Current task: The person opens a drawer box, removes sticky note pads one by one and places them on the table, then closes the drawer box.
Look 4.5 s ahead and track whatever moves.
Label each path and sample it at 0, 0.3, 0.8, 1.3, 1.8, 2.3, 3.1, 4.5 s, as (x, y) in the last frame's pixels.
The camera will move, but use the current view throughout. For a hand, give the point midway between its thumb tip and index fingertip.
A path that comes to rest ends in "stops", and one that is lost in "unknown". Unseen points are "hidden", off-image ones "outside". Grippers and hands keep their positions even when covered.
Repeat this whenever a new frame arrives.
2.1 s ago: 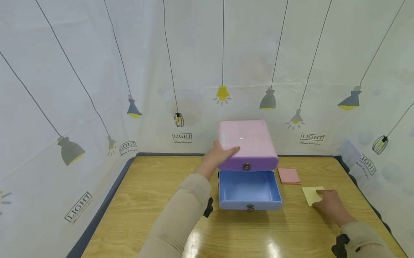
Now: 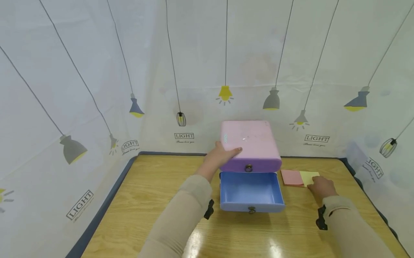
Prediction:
blue plastic drawer: (252, 195) (252, 195) (252, 195) (252, 195) (252, 195) (252, 195) (248, 187) (248, 176)
right hand: (307, 181) (306, 180) (304, 178) (293, 182) (283, 188) (279, 201) (273, 194) (271, 175)

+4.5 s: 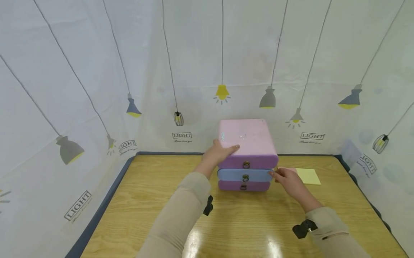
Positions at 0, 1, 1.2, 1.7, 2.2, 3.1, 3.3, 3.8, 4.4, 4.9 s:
purple plastic drawer: (244, 186) (244, 186) (244, 186) (244, 185) (244, 186) (245, 193) (245, 194) (245, 197) stops
right hand: (268, 172) (253, 188) (247, 190) (240, 189) (241, 191) (244, 205) (244, 209) (245, 215) (245, 220) (248, 213)

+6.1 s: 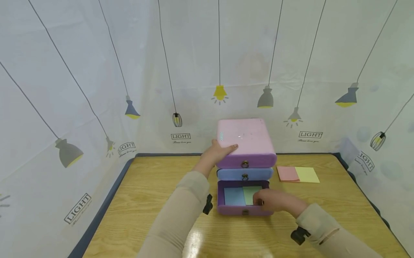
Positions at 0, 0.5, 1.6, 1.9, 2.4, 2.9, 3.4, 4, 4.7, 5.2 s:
green sticky note pad: (252, 194) (252, 194) (254, 200) (255, 201) (256, 205) (256, 203) (257, 203) (259, 205) (273, 196) (289, 194)
right hand: (257, 204) (258, 208) (251, 195) (251, 195) (252, 197) (252, 196) (255, 196) (261, 200) (273, 184) (286, 183)

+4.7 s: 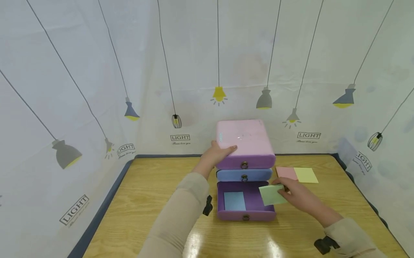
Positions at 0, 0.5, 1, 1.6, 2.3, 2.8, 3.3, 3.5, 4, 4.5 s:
green sticky note pad: (272, 195) (288, 194) (293, 195) (293, 196) (291, 191) stops
right hand: (272, 185) (285, 184) (290, 191) (289, 194) (290, 192) (289, 191) (289, 190) (287, 188) (274, 186) (258, 188)

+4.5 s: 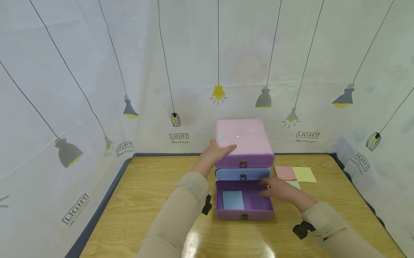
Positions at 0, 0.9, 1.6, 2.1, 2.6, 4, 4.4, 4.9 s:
right hand: (257, 187) (237, 189) (233, 190) (230, 191) (226, 192) (224, 191) (228, 196) (233, 196)

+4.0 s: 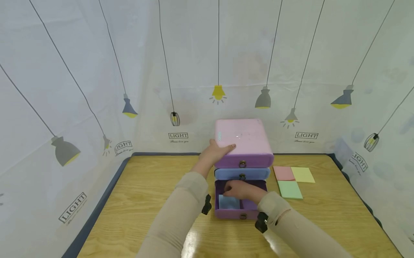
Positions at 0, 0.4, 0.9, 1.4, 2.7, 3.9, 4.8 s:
blue sticky note pad: (229, 202) (230, 203) (232, 201) (239, 199) (275, 194) (312, 198) (314, 195)
right hand: (223, 191) (228, 196) (232, 196) (238, 190) (273, 191) (309, 193) (312, 195)

